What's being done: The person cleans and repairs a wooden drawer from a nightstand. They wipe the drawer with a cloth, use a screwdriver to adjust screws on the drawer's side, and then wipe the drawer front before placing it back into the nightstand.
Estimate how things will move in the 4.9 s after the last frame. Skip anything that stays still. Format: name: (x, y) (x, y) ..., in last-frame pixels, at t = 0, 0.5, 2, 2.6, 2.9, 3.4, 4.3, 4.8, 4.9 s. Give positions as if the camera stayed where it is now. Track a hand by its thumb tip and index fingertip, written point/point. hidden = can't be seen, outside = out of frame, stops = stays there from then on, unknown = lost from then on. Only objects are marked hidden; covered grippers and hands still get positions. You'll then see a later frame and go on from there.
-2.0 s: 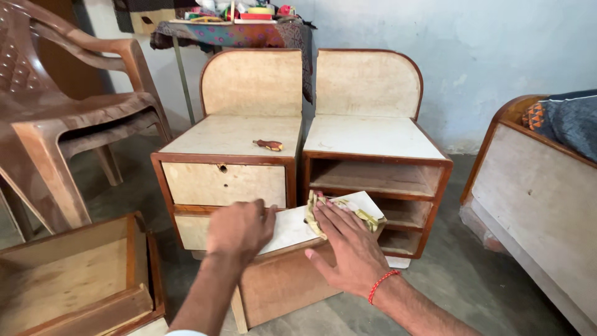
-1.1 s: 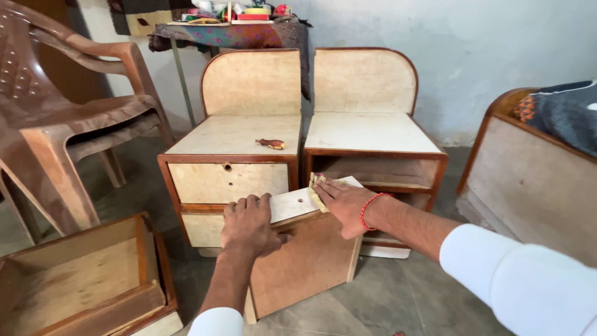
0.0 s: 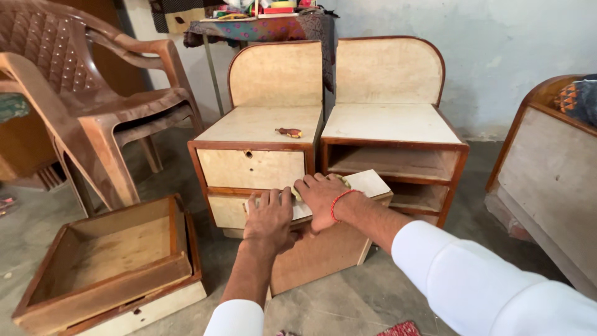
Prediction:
shallow wooden drawer: (315, 241) (301, 249) (254, 195) (265, 219) (274, 209) (282, 207) (327, 207) (470, 265) (481, 272)
yellow and red cloth: (312, 187) (296, 190) (369, 176) (299, 209) (332, 201) (379, 202) hidden hidden hidden
left hand: (298, 241)/(285, 190) (274, 248)/(247, 198) (264, 219)/(245, 188) (286, 233)/(273, 193) (287, 231)/(274, 191) (287, 226)/(273, 190) (323, 234)/(322, 186) (438, 299)/(448, 243) (448, 304)/(454, 254)
right hand: (314, 236)/(301, 191) (308, 235)/(294, 189) (365, 180)/(366, 171) (294, 226)/(295, 189) (322, 217)/(333, 181) (364, 211)/(380, 180) (397, 251)/(394, 196) (569, 329)/(558, 275) (582, 334)/(565, 280)

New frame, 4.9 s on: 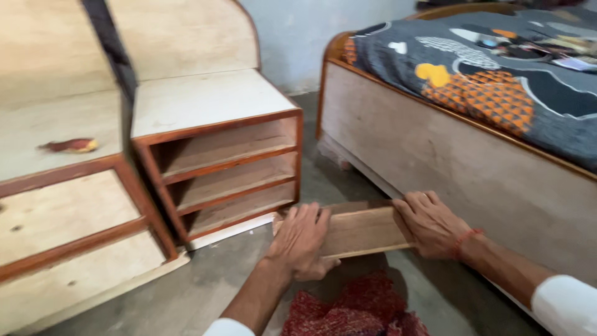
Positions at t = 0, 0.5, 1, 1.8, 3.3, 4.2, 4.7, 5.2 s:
shallow wooden drawer: (356, 235) (347, 243) (343, 250) (317, 243) stops
deep wooden drawer with lock hole: (51, 217) (51, 217) (51, 217) (51, 217) (52, 221) (46, 243) (38, 250) (29, 266)
yellow and red cloth: hidden hidden hidden (116, 224) (126, 283) hidden hidden hidden
left hand: (333, 266)/(323, 218) (352, 295)/(350, 270) (350, 295)/(335, 283) (89, 277)/(61, 248) (60, 210)/(24, 201) (33, 273)/(8, 252) outside outside
right hand: (408, 233)/(391, 201) (431, 252)/(419, 247) (398, 254)/(385, 248) (61, 203)/(60, 210) (100, 258)/(85, 248) (34, 223)/(88, 230) (6, 296)/(83, 250) outside/(87, 287)

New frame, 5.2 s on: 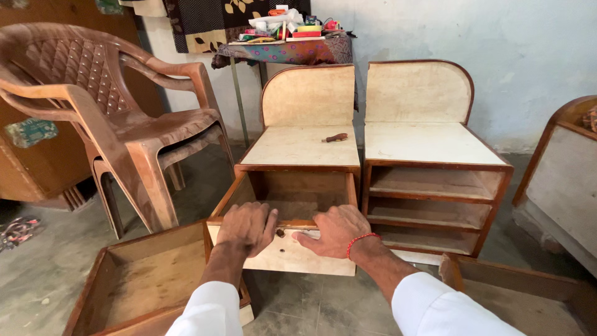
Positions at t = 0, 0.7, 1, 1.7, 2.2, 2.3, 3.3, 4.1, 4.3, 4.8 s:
deep wooden drawer with lock hole: (289, 215) (288, 224) (286, 227) (286, 241) (302, 289) (316, 276) (374, 257) (347, 247) (351, 246) (355, 248)
yellow and red cloth: hidden hidden hidden (375, 273) (391, 265) (404, 250) hidden (388, 211) (399, 223) (401, 224)
left hand: (273, 215)/(264, 220) (274, 216)/(263, 231) (271, 222)/(263, 237) (260, 223)/(251, 243) (283, 233)/(271, 243) (296, 222)/(284, 234) (334, 215)/(314, 237) (309, 205)/(306, 211) (309, 208)/(307, 215) (311, 210)/(307, 217)
right hand: (295, 238)/(329, 235) (294, 251)/(329, 247) (295, 259)/(334, 252) (296, 273)/(346, 250) (315, 264)/(364, 248) (332, 247)/(372, 243) (374, 198)/(389, 207) (378, 211)/(374, 195) (368, 211)/(375, 206) (370, 213)/(375, 205)

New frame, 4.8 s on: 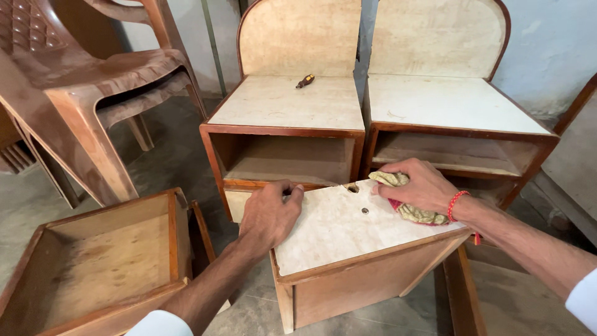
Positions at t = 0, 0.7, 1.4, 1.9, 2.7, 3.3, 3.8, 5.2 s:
deep wooden drawer with lock hole: (359, 247) (359, 247) (367, 243) (357, 245) (348, 221) (323, 208) (326, 226) (367, 241)
yellow and red cloth: (407, 202) (400, 196) (291, 231) (344, 220) (354, 219) stops
brown and yellow screwdriver: (305, 81) (305, 81) (305, 81) (305, 81) (305, 81) (307, 78) hidden (318, 180)
left hand: (299, 189)/(294, 196) (284, 185)/(294, 192) (261, 175)/(290, 192) (297, 187)/(292, 189) (300, 182)/(291, 181) (301, 191)/(286, 164) (293, 180)/(288, 190) (280, 189)/(285, 197)
right hand: (374, 192)/(380, 180) (380, 182)/(382, 175) (289, 237)/(278, 197) (318, 197)/(311, 189) (319, 129)/(319, 135) (284, 95)/(285, 86) (311, 104)/(302, 101) (313, 199)/(308, 188)

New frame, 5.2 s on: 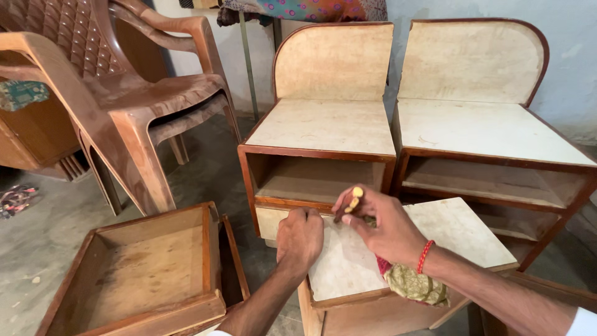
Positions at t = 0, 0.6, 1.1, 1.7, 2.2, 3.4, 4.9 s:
deep wooden drawer with lock hole: (396, 266) (398, 268) (386, 279) (379, 275) (379, 266) (379, 272) (381, 274)
brown and yellow screwdriver: (349, 203) (352, 218) (374, 198) (422, 193) (419, 192) (421, 197) (424, 199)
left hand: (311, 209)/(314, 216) (311, 208)/(314, 216) (319, 212)/(319, 221) (347, 209)/(331, 218) (358, 211)/(344, 222) (360, 217)/(346, 225) (362, 218)/(347, 226)
right hand: (344, 221)/(339, 210) (346, 227)/(338, 215) (363, 216)/(366, 203) (409, 206)/(414, 202) (407, 205)/(411, 203) (410, 214)/(412, 209) (410, 213)/(416, 210)

